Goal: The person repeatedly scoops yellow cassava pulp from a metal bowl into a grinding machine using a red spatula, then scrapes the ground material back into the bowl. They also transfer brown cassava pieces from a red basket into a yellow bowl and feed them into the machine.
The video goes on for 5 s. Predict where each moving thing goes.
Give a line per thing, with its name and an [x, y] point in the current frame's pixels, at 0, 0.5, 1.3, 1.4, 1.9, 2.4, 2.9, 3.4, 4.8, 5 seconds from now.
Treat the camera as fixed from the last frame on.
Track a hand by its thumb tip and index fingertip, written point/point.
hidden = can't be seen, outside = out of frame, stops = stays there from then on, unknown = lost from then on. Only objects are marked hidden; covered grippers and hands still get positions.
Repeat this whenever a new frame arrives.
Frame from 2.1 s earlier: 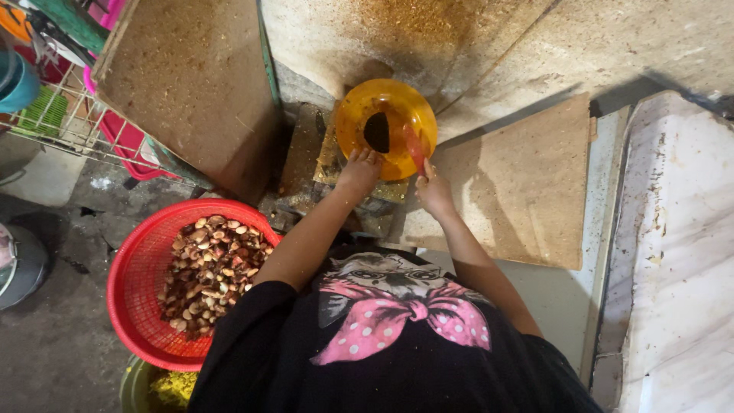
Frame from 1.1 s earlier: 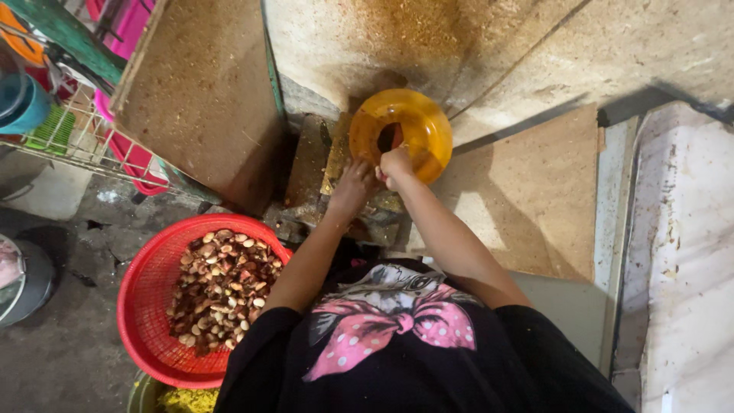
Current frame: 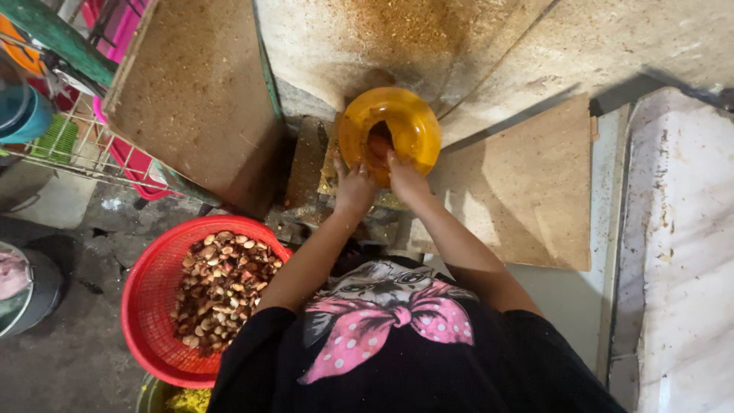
yellow plastic lid with a hole: [389, 134] [383, 140] [383, 145] [388, 132] [375, 98] [357, 102] [354, 101] [352, 104] [355, 125] [348, 118]
red plastic spatula: [381, 146] [404, 133] [461, 154] [470, 157] [411, 158] [389, 143] [384, 162] [372, 163] [391, 144] [394, 152]
left hand: [369, 186]/[368, 173] [373, 187]/[371, 170] [386, 199]/[397, 165] [398, 180]/[399, 147] [385, 135]/[384, 130] [342, 120]/[353, 125] [339, 112]/[354, 125] [332, 108]/[355, 123] [339, 105]/[354, 120] [330, 101]/[345, 113]
right hand: [394, 172]/[392, 154] [406, 153]/[412, 144] [455, 185]/[460, 169] [459, 188]/[466, 173] [421, 179]/[426, 160] [400, 144]/[401, 145] [380, 159]/[390, 159] [373, 171]/[370, 164] [412, 162]/[405, 137] [418, 174]/[411, 152]

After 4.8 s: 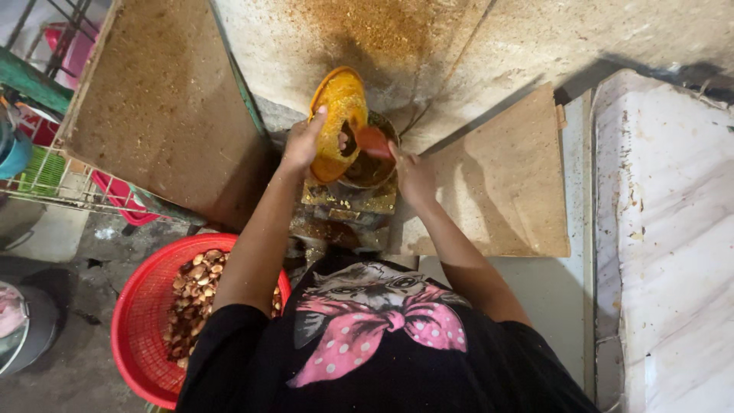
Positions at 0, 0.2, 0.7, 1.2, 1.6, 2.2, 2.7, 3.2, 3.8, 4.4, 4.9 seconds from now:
yellow plastic lid with a hole: [338, 124] [332, 119] [331, 123] [344, 114] [344, 119] [347, 123] [336, 117] [332, 113] [334, 126] [327, 112] [318, 87]
red plastic spatula: [376, 145] [381, 153] [382, 155] [377, 110] [363, 147] [356, 128] [377, 161] [380, 159] [391, 137] [378, 133] [381, 141]
left hand: [323, 107]/[338, 122] [314, 106]/[330, 117] [306, 108]/[325, 117] [329, 104]/[343, 126] [323, 98]/[335, 114] [325, 108]/[342, 127] [308, 102]/[331, 116] [298, 101]/[310, 115] [293, 108]/[301, 126] [294, 100]/[305, 117] [286, 89]/[298, 103]
right hand: [398, 159]/[389, 137] [405, 171]/[396, 151] [392, 176]/[390, 152] [390, 141]/[395, 116] [388, 172]/[380, 143] [394, 166]/[378, 130] [406, 179]/[385, 159] [410, 173]/[390, 157] [402, 162]/[401, 135] [395, 156]/[391, 128] [399, 158]/[394, 139]

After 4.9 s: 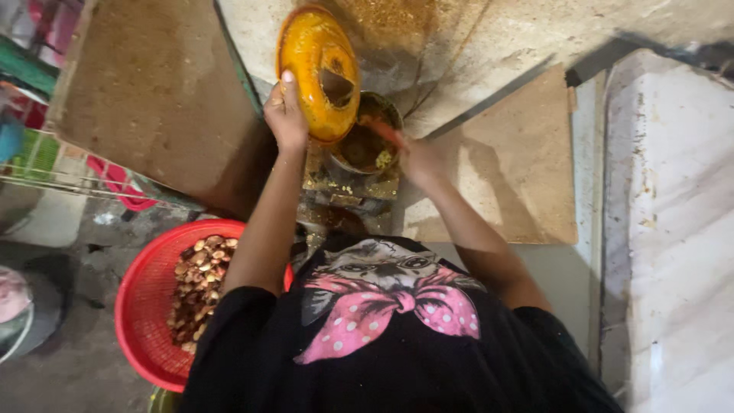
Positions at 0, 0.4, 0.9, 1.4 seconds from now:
yellow plastic lid with a hole: [318, 75] [302, 85] [291, 92] [294, 85]
left hand: [285, 77]/[297, 91] [245, 108]/[257, 97] [233, 113]/[260, 95] [237, 98]/[264, 79]
right hand: [401, 148]/[396, 129] [394, 128]/[399, 127] [391, 175]/[393, 174] [368, 165]/[372, 168]

